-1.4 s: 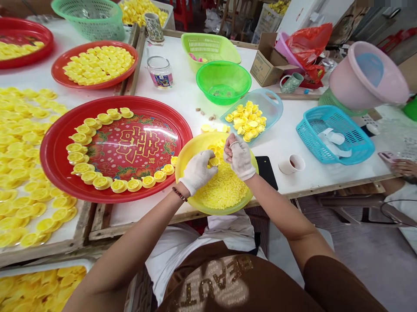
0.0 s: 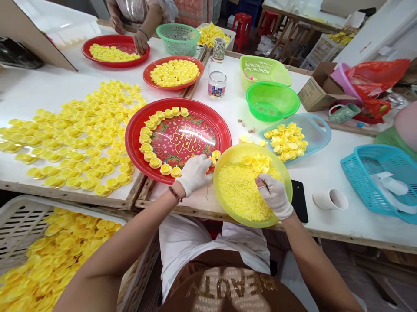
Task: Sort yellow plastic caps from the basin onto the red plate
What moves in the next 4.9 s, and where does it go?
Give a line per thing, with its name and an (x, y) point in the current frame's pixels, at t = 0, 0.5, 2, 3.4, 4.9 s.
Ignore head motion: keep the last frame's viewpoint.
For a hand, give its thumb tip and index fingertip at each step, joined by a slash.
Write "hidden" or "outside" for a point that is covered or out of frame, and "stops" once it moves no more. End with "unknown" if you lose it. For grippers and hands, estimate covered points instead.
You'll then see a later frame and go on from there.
yellow plastic cap: (213, 159) (213, 174) stops
yellow plastic cap: hidden hidden (245, 158) (249, 174) hidden
left hand: (212, 169)/(210, 167) (190, 185)/(192, 184) (245, 159)/(244, 159) (255, 178)/(252, 176) unknown
right hand: (256, 180)/(257, 185) (254, 181)/(256, 188) (269, 163)/(264, 172) (259, 172)/(262, 172) (245, 181)/(242, 180)

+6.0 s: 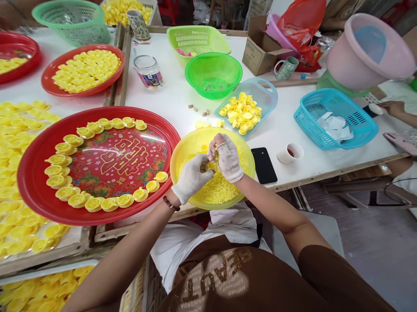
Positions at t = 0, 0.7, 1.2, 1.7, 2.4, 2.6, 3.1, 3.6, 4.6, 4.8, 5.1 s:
yellow plastic cap: (211, 166) (202, 163) (161, 154) (166, 166) stops
yellow plastic cap: hidden hidden hidden hidden (209, 160) (211, 164) (206, 164) (206, 165) (168, 158) stops
left hand: (212, 171)/(210, 165) (203, 169)/(205, 160) (163, 159)/(164, 151) (169, 147)/(172, 150) (212, 165)/(211, 158) (213, 169)/(212, 163) (210, 170)/(208, 162) (207, 170)/(205, 163) (165, 159)/(164, 160) (170, 142)/(172, 143) (216, 151)/(214, 145)
right hand: (217, 132)/(217, 146) (211, 162)/(216, 165) (211, 165)/(212, 168) (198, 182)/(202, 177) (221, 127)/(221, 143) (218, 129)/(217, 144) (223, 135)/(226, 149) (215, 163)/(215, 160) (207, 165)/(206, 167) (194, 182)/(197, 177) (196, 187)/(204, 188)

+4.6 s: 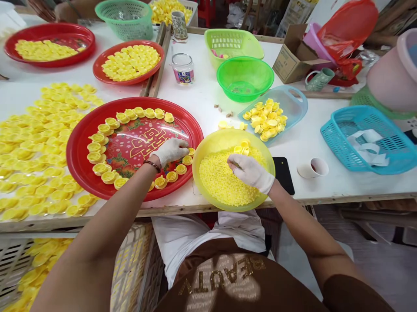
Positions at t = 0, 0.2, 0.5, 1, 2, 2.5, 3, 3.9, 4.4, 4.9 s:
yellow plastic cap: hidden hidden (236, 149) (234, 164) (189, 134) (190, 138) (191, 142) stops
yellow plastic cap: hidden hidden hidden hidden hidden hidden (230, 150) (230, 162) (227, 161) (187, 133)
left hand: (188, 152)/(186, 153) (197, 137)/(198, 139) (237, 153)/(236, 146) (236, 170)/(235, 164) (191, 138)/(190, 133) (210, 130)/(208, 131) (230, 154)/(231, 149) (232, 168)/(228, 163) (229, 166)/(226, 159) (190, 134)/(188, 133)
right hand: (229, 165)/(226, 166) (212, 179)/(215, 175) (215, 184)/(222, 186) (251, 131)/(247, 145) (235, 160)/(239, 167) (211, 184)/(217, 178) (249, 140)/(246, 155) (235, 153)/(241, 157) (243, 165)/(239, 161) (228, 170)/(224, 171)

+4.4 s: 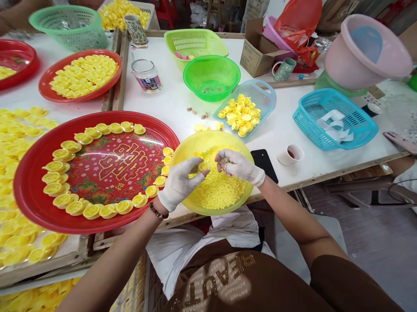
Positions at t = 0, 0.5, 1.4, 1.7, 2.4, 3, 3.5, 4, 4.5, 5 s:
yellow plastic cap: (204, 166) (161, 142) stops
yellow plastic cap: hidden (197, 157) (203, 160) (213, 167) (205, 165) (155, 135) stops
yellow plastic cap: hidden hidden hidden hidden hidden (197, 127) (197, 127) (195, 128) (196, 124) (210, 150)
left hand: (207, 170)/(203, 163) (165, 144)/(162, 143) (204, 164)/(203, 157) (214, 172)/(213, 166) (206, 168)/(206, 164) (159, 140)/(156, 135) (162, 132)/(165, 126) (192, 126)/(196, 125) (194, 122)/(196, 126) (204, 149)/(206, 150)
right hand: (220, 167)/(217, 163) (207, 174)/(204, 176) (219, 144)/(220, 155) (218, 131)/(218, 146) (206, 162)/(211, 160) (213, 168)/(211, 168) (198, 185)/(200, 180) (195, 178)/(205, 182) (216, 143)/(218, 155) (226, 115)/(223, 134)

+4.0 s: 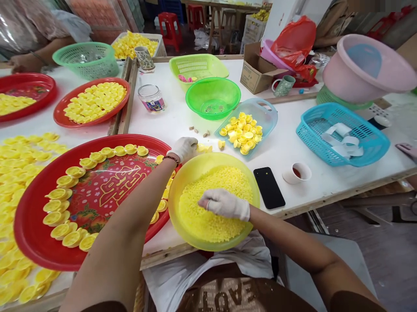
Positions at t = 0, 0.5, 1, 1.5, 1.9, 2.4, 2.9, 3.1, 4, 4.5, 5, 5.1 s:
yellow plastic cap: (197, 147) (198, 145) (212, 176) (217, 186) (213, 185) (211, 188) (184, 175) (149, 156) (143, 151) stops
yellow plastic cap: (208, 148) (208, 148) (208, 148) (208, 148) (208, 148) (208, 148) (208, 148) (208, 148) (203, 151) (199, 153) (216, 187) (216, 187)
left hand: (195, 146)/(199, 144) (196, 143)/(199, 146) (206, 175)/(208, 175) (212, 186)/(212, 185) (208, 187)/(209, 182) (215, 194)/(212, 186) (186, 178)/(183, 170) (153, 161)/(149, 155) (209, 151)/(208, 147) (200, 160)/(201, 149) (215, 193)/(214, 187) (215, 193)/(213, 187)
right hand: (196, 206)/(208, 209) (218, 168)/(221, 179) (227, 145)/(225, 162) (226, 162)/(227, 170) (215, 182)/(214, 184) (216, 182)/(216, 185) (209, 177)/(207, 181) (212, 180)/(211, 184) (198, 227)/(207, 223) (222, 167)/(222, 172) (225, 152)/(223, 165) (223, 154)/(221, 165)

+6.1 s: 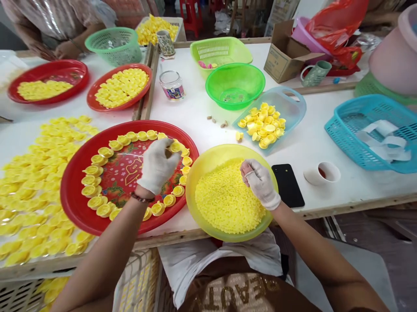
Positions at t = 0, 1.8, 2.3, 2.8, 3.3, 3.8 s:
yellow plastic cap: (239, 136) (241, 129) (232, 170) (235, 178) (232, 178) (225, 183)
left hand: (180, 153)/(177, 145) (239, 135)/(242, 130) (236, 179)/(229, 171) (240, 186)/(237, 173) (231, 184)/(235, 176) (224, 188)/(225, 181)
right hand: (243, 165)/(244, 174) (240, 160)/(238, 169) (259, 141)/(254, 156) (258, 142)/(255, 157) (235, 178)/(238, 176) (230, 179)/(230, 179)

